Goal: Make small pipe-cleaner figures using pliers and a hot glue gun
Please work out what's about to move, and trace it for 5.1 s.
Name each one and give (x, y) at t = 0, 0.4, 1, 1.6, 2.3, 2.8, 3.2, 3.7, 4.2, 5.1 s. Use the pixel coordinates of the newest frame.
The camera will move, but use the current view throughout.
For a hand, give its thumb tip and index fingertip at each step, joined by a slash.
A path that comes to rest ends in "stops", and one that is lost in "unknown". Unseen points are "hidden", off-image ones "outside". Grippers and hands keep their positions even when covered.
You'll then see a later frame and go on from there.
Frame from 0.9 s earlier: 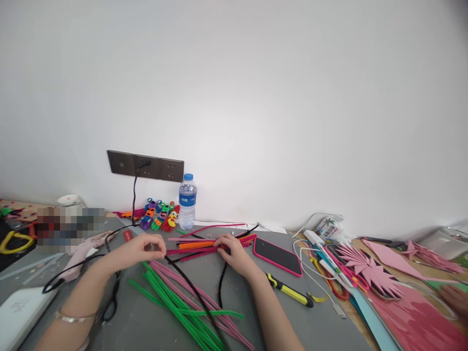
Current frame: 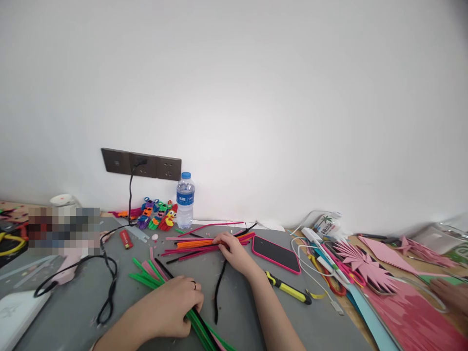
bunch of green, pink and black pipe cleaners: (183, 303) (201, 245) (147, 233) (178, 240) (197, 293) (181, 292) stops
orange pipe cleaner: hidden hidden hidden hidden hidden hidden hidden hidden (165, 215) (207, 276)
left hand: (182, 319)/(193, 319) (186, 258)/(189, 251) (164, 228)/(155, 246) (181, 244)/(182, 247) (186, 297)/(198, 289) (182, 244)/(187, 248) (186, 244)/(186, 246) (183, 244)/(189, 244) (140, 216)/(144, 216) (157, 264)/(158, 265)
right hand: (222, 245)/(211, 243) (222, 246)/(213, 246) (222, 245)/(213, 245) (221, 245)/(212, 245) (221, 245)/(214, 244) (220, 243)/(214, 244) (217, 249)/(211, 243) (189, 274)/(189, 239) (201, 259)/(206, 237) (202, 261)/(204, 238)

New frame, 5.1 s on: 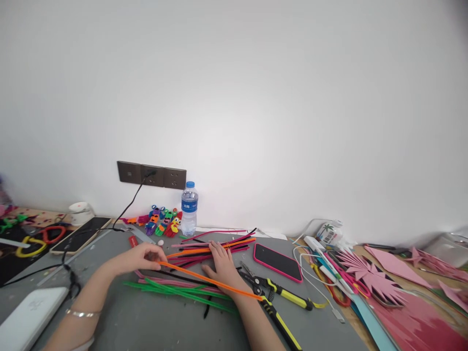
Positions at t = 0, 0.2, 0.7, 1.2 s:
left hand: (164, 265)/(165, 267) (169, 258)/(171, 259) (177, 256)/(177, 258) (176, 243)/(179, 244)

